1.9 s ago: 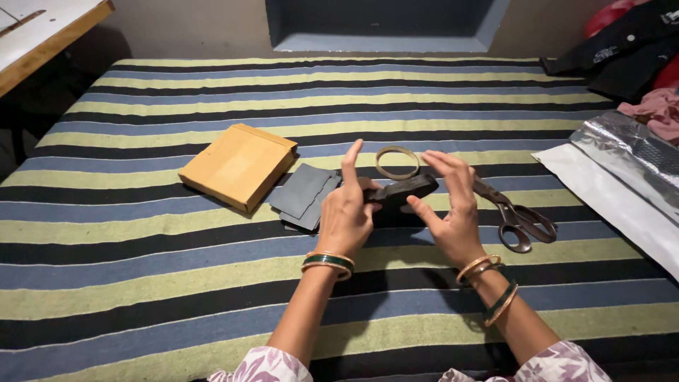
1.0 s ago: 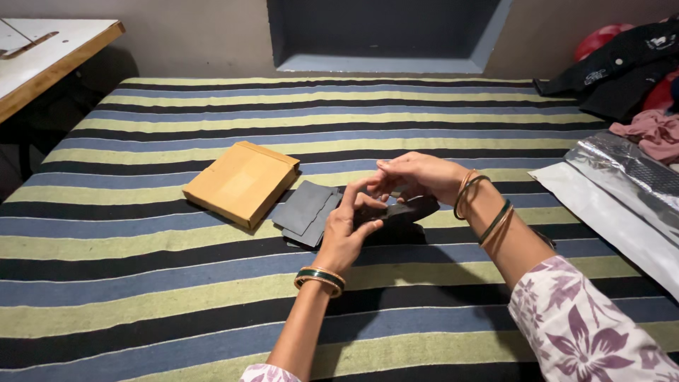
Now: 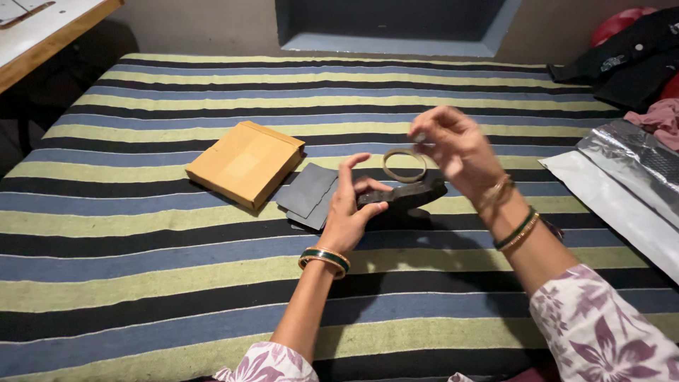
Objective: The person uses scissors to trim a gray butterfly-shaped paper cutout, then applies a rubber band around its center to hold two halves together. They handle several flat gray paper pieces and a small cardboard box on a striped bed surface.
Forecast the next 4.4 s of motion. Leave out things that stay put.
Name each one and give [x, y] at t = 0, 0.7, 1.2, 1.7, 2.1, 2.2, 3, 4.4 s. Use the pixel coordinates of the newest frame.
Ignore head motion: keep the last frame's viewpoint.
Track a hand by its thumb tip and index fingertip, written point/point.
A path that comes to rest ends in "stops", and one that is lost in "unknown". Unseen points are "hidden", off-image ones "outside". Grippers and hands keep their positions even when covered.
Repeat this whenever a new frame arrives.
gray butterfly cutout stack: [403, 195] [399, 194] [396, 195] [395, 195] [397, 192] [397, 191] [403, 191] [384, 195]
left hand: [383, 206]/[367, 156] [385, 200]/[354, 143] [385, 200]/[354, 144] [387, 201]/[352, 146] [388, 178]/[381, 162] [385, 172]/[386, 168] [397, 179]/[392, 175] [350, 173]/[346, 180]
right hand: [423, 127]/[421, 129] [409, 196]/[403, 191] [402, 200]/[399, 189] [403, 198]/[402, 186] [402, 204]/[403, 178] [401, 204]/[404, 174] [401, 204]/[413, 165] [446, 213]/[455, 188]

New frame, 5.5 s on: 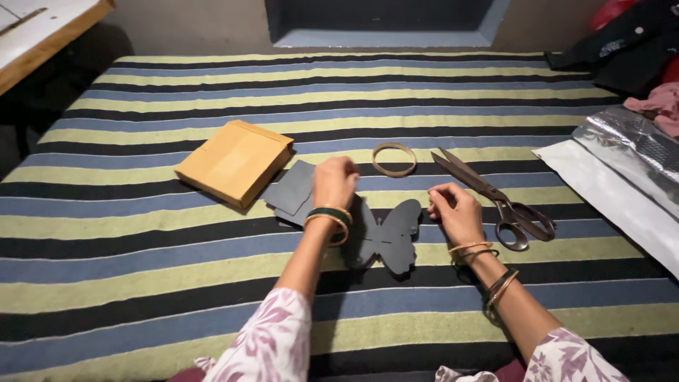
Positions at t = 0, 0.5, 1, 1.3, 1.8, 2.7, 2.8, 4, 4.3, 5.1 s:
thin roll of clear tape: [394, 160] [394, 160] [391, 156] [388, 157] [373, 189] [373, 189] [380, 193] [375, 187] [388, 199] [376, 201]
left hand: [355, 173]/[354, 169] [367, 171]/[369, 150] [356, 172]/[354, 161] [358, 153]/[356, 144] [359, 166]/[358, 163] [358, 166]/[355, 160] [364, 169]/[363, 161] [364, 164]/[366, 153] [378, 178]/[377, 163] [381, 197]/[372, 189]
right hand: [431, 192]/[429, 193] [436, 192]/[434, 192] [386, 177]/[386, 166] [398, 176]/[396, 168] [393, 191]/[381, 191] [400, 193]/[386, 191] [399, 192]/[386, 191] [400, 192]/[388, 190] [398, 192]/[387, 193] [387, 201]/[379, 198]

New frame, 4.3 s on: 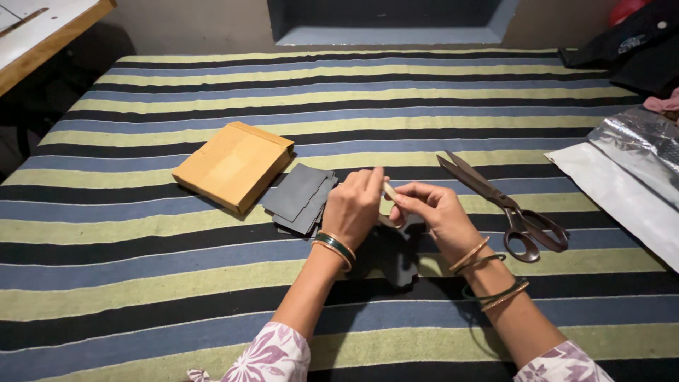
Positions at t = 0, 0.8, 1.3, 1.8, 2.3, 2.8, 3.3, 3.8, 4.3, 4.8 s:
thin roll of clear tape: [389, 204] [377, 206] [377, 210] [389, 219] [389, 217] [384, 218] [387, 222] [388, 222] [386, 215] [387, 215]
left hand: [378, 183]/[377, 168] [382, 202]/[372, 194] [369, 212]/[369, 209] [374, 214]/[375, 214] [374, 214]/[367, 218] [370, 216]/[371, 215] [386, 219]/[381, 214] [380, 215]/[377, 214] [380, 218]/[368, 214] [387, 222]/[371, 216]
right hand: [398, 198]/[388, 198] [388, 207]/[379, 204] [399, 211]/[389, 209] [402, 215]/[397, 226] [400, 220]/[395, 223] [397, 221]/[389, 225] [393, 217]/[391, 232] [390, 218]/[387, 230] [390, 223]/[384, 224] [389, 226]/[386, 226]

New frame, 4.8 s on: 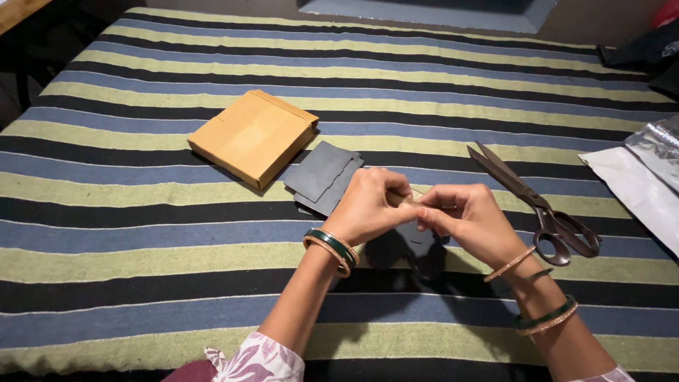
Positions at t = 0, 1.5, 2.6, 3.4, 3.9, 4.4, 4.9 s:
thin roll of clear tape: [415, 202] [415, 204] [417, 202] [426, 200] [432, 198] [432, 196] [433, 174]
left hand: [419, 209]/[400, 201] [420, 214]/[403, 204] [412, 209]/[405, 206] [422, 197]/[423, 203] [431, 195]/[427, 205] [425, 191]/[433, 193] [422, 176]/[420, 174]
right hand: [419, 213]/[415, 213] [422, 214]/[415, 214] [422, 213]/[416, 215] [432, 200]/[432, 202] [437, 202]/[439, 202] [447, 194]/[446, 199] [440, 188]/[436, 182]

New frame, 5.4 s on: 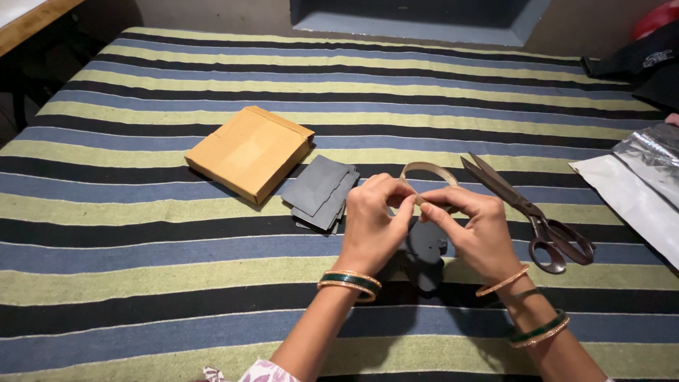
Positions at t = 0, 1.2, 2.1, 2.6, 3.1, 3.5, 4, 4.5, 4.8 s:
thin roll of clear tape: [429, 186] [452, 195] [471, 204] [467, 213] [462, 189] [470, 195] stops
left hand: [412, 196]/[410, 196] [364, 174]/[369, 188] [389, 199]/[393, 187] [392, 191]/[391, 186] [381, 186]/[384, 185] [381, 193]/[387, 198] [372, 181]/[368, 192] [369, 172]/[379, 186] [362, 168]/[360, 186]
right hand: [426, 208]/[419, 199] [479, 186]/[474, 184] [489, 180]/[487, 170] [488, 198]/[475, 192] [494, 197]/[469, 192] [524, 181]/[506, 212] [511, 186]/[516, 210] [500, 187]/[503, 210] [492, 193]/[506, 214]

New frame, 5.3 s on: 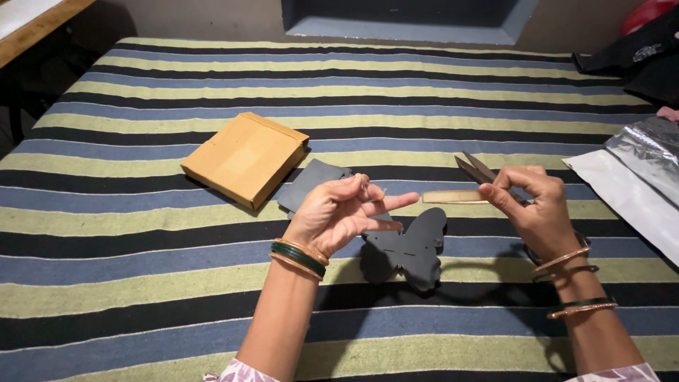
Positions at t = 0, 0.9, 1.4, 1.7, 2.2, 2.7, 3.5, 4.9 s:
thin roll of clear tape: [459, 197] [452, 190] [466, 190] [448, 197] [449, 198] [443, 206] [351, 216] [344, 190]
large metal scissors: [524, 210] [524, 210] [524, 210] [524, 210] [524, 210] [524, 210] [524, 210] [418, 222]
left hand: [360, 175]/[353, 193] [333, 158]/[334, 172] [328, 156]/[330, 173] [329, 155]/[335, 169] [328, 153]/[336, 170] [329, 150]/[339, 166] [311, 146]/[320, 162] [274, 137]/[292, 146]
right hand: [480, 190]/[492, 202] [485, 193]/[480, 206] [515, 174]/[498, 185] [499, 183]/[478, 196] [485, 187]/[474, 201] [468, 195]/[457, 217] [487, 204]/[491, 191] [493, 204]/[422, 261]

